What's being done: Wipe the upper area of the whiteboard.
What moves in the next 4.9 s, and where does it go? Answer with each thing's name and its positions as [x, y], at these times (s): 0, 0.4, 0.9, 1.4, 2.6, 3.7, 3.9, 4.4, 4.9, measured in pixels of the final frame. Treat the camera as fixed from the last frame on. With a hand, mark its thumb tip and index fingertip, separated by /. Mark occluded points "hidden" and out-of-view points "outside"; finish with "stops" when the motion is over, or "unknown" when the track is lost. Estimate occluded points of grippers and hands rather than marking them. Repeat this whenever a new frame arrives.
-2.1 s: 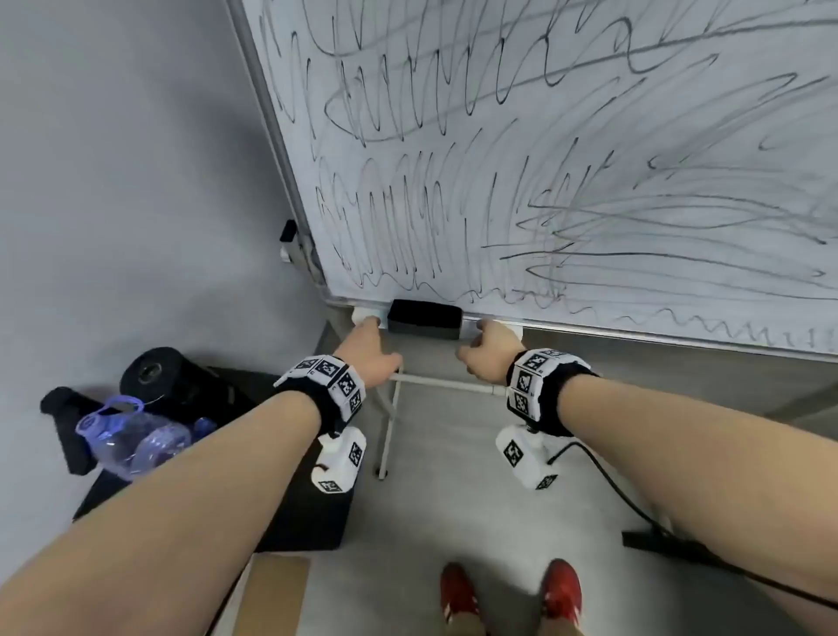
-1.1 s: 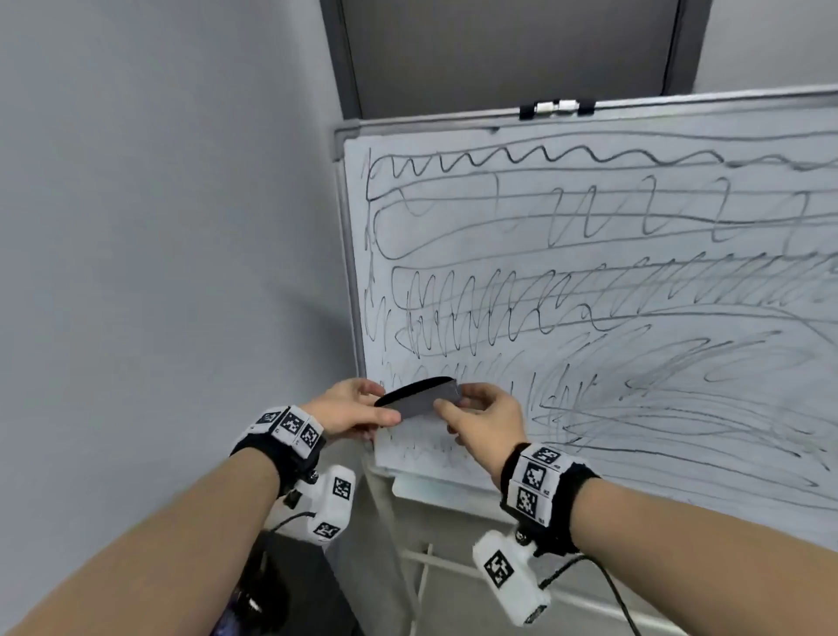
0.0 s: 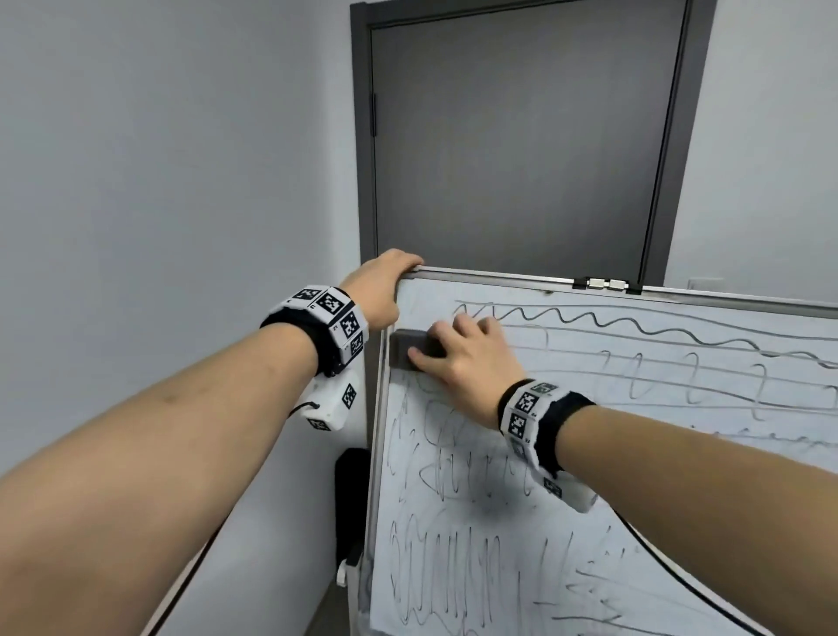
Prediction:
dark grey board eraser: [422, 350] [439, 288] [432, 295] [440, 320] [471, 345] [535, 455] [569, 315] [583, 465] [604, 436]
left hand: [394, 301]/[417, 267] [386, 290]/[416, 264] [387, 290]/[417, 264] [383, 295]/[417, 270] [457, 301]/[475, 279] [519, 267]/[496, 282] [562, 269]/[527, 286] [588, 266]/[545, 299] [590, 272]/[542, 299]
right hand: [446, 367]/[415, 348] [463, 314]/[439, 283] [466, 316]/[435, 291] [476, 342]/[443, 323] [513, 355]/[478, 341] [581, 458]/[538, 451] [600, 332]/[569, 310] [629, 465]/[583, 461] [651, 439]/[612, 432]

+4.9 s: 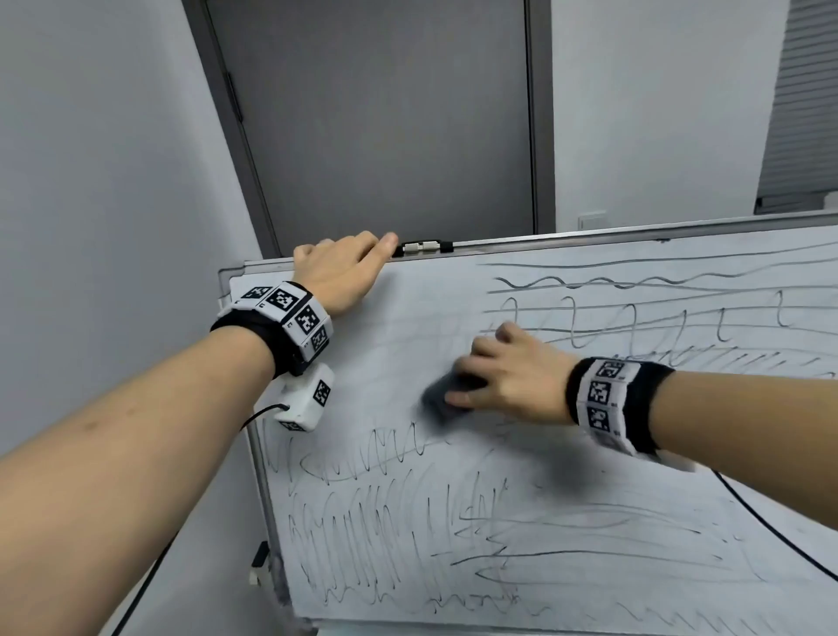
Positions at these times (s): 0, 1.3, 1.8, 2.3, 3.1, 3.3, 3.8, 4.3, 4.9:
dark grey board eraser: [452, 395] [560, 264] [546, 316] [369, 353] [401, 310] [413, 382] [431, 308] [463, 400] [451, 362]
left hand: [390, 238]/[367, 272] [401, 238]/[382, 265] [352, 227]/[340, 250] [350, 241]/[326, 275] [354, 245]/[330, 273] [355, 245]/[330, 274] [357, 247]/[333, 274] [347, 247]/[326, 275] [345, 248]/[329, 276]
right hand: [492, 388]/[455, 389] [578, 300]/[557, 260] [573, 338]/[540, 309] [407, 358]/[369, 340] [432, 333]/[403, 299] [457, 395]/[412, 369] [457, 341]/[433, 301] [505, 428]/[458, 395] [493, 383]/[451, 354]

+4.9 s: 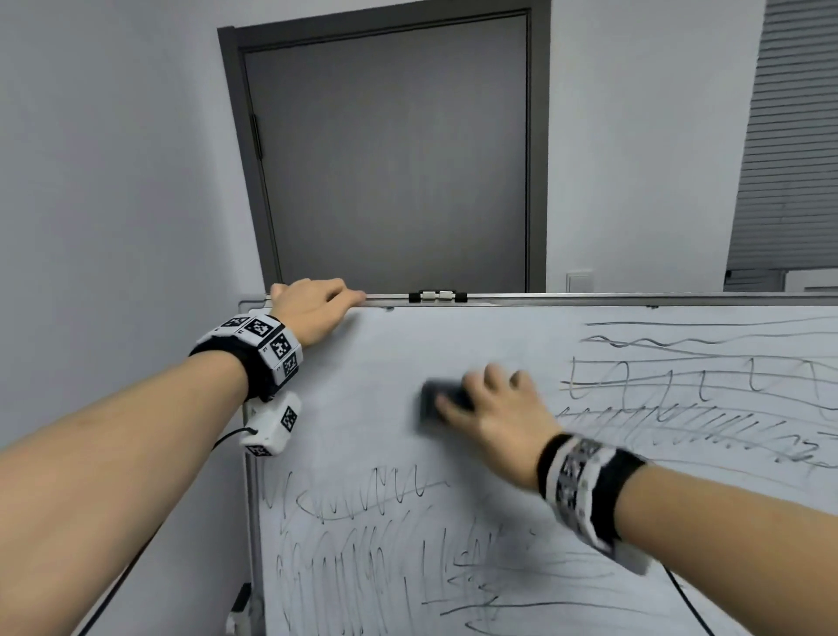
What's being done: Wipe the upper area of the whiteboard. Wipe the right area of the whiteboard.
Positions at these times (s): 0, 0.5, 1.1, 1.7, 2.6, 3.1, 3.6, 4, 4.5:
dark grey board eraser: [448, 403] [526, 343] [497, 371] [511, 338] [610, 319] [594, 447] [631, 381] [760, 354] [598, 408]
left hand: [361, 291]/[341, 314] [349, 278]/[334, 313] [489, 259]/[468, 312] [486, 281]/[469, 286] [491, 286]/[461, 311] [492, 288]/[466, 306] [539, 284]/[496, 307] [637, 282]/[586, 305] [624, 287]/[567, 306]
right hand: [486, 426]/[448, 395] [549, 371]/[528, 331] [534, 404]/[496, 370] [540, 368]/[510, 337] [631, 347]/[597, 324] [645, 457]/[596, 443] [635, 406]/[627, 368] [732, 366]/[765, 331] [611, 441]/[598, 393]

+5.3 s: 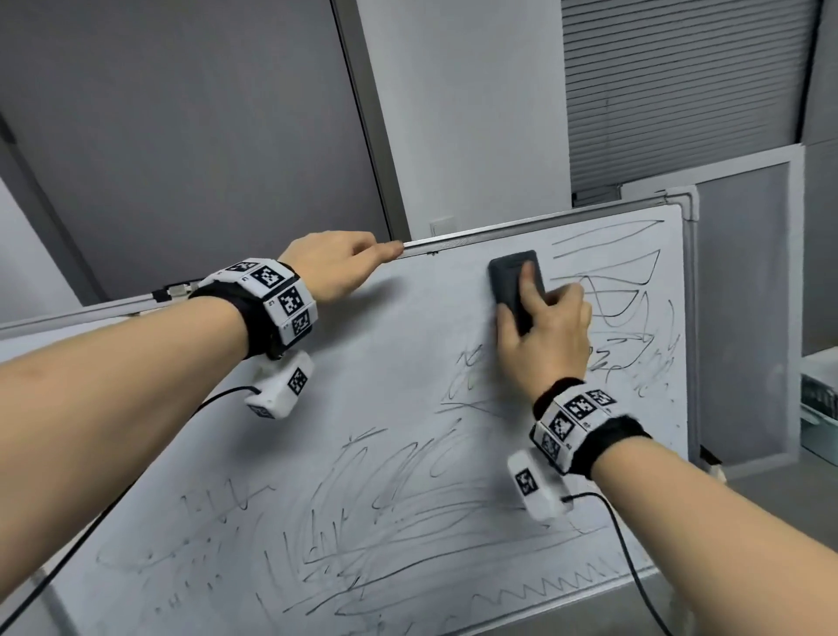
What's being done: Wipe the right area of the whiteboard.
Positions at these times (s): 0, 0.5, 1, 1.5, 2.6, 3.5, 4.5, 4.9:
dark grey board eraser: [516, 288] [463, 360] [603, 308] [481, 377] [667, 253] [667, 243] [621, 376] [587, 395]
left hand: [397, 245]/[360, 272] [395, 247]/[355, 272] [395, 251]/[358, 275] [395, 251]/[359, 274] [510, 213]/[471, 250] [510, 224]/[477, 250] [515, 231]/[482, 249] [516, 231]/[479, 249]
right hand: [496, 313]/[516, 269] [471, 387]/[459, 345] [582, 326]/[605, 285] [491, 401]/[482, 356] [652, 266]/[678, 235] [641, 257]/[667, 224] [605, 396]/[616, 358] [577, 419]/[580, 377]

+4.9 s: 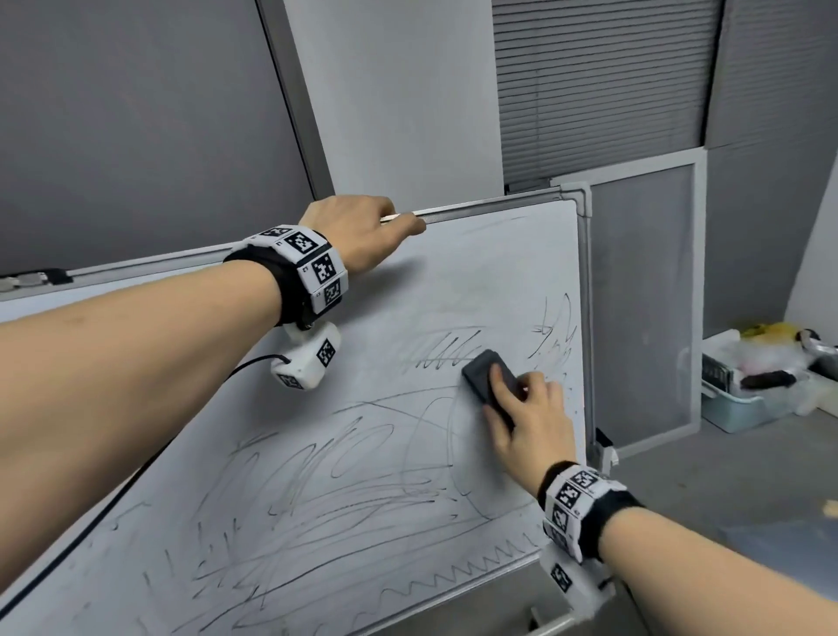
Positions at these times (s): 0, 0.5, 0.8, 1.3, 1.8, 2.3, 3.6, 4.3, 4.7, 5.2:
dark grey board eraser: [492, 384] [443, 312] [425, 392] [406, 325] [529, 320] [568, 383] [486, 353] [393, 345] [321, 425] [419, 350]
left hand: [416, 221]/[384, 239] [425, 219]/[392, 240] [416, 220]/[386, 237] [422, 220]/[388, 239] [415, 226]/[384, 237] [415, 225]/[381, 235] [419, 223]/[385, 235] [265, 229]/[234, 235] [240, 259]/[194, 266] [251, 261]/[207, 262]
right hand: [483, 408]/[486, 367] [442, 347]/[444, 303] [428, 426]/[418, 382] [411, 362]/[405, 318] [515, 343]/[535, 305] [556, 381]/[590, 359] [481, 377]/[482, 335] [402, 372]/[388, 332] [358, 446]/[312, 421] [431, 386]/[416, 350]

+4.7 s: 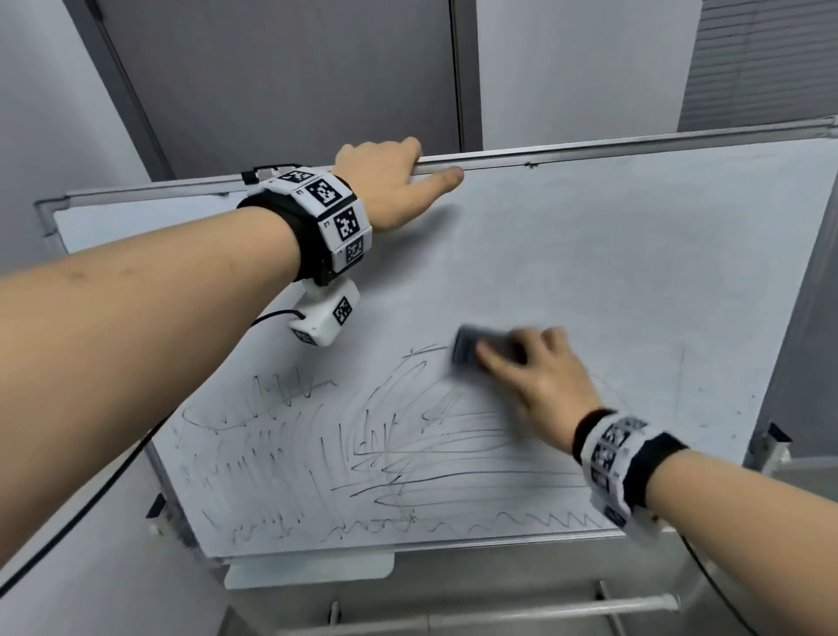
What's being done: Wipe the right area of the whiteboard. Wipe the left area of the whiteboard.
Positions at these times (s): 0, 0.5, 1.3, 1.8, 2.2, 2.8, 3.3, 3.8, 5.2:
dark grey board eraser: [487, 350] [602, 294] [427, 354] [412, 414] [375, 301] [338, 455] [277, 411] [280, 410] [164, 348]
left hand: [453, 173]/[403, 178] [459, 177]/[413, 176] [452, 175]/[410, 175] [443, 178]/[406, 177] [305, 178]/[271, 174] [306, 189]/[274, 182] [310, 198]/[279, 179] [296, 196]/[277, 178] [100, 179]/[122, 200]
right hand: [518, 377]/[481, 344] [607, 334]/[599, 293] [456, 372]/[421, 347] [449, 423]/[407, 410] [403, 323]/[369, 290] [375, 468]/[327, 450] [321, 421]/[275, 410] [322, 421]/[269, 401] [208, 366]/[164, 338]

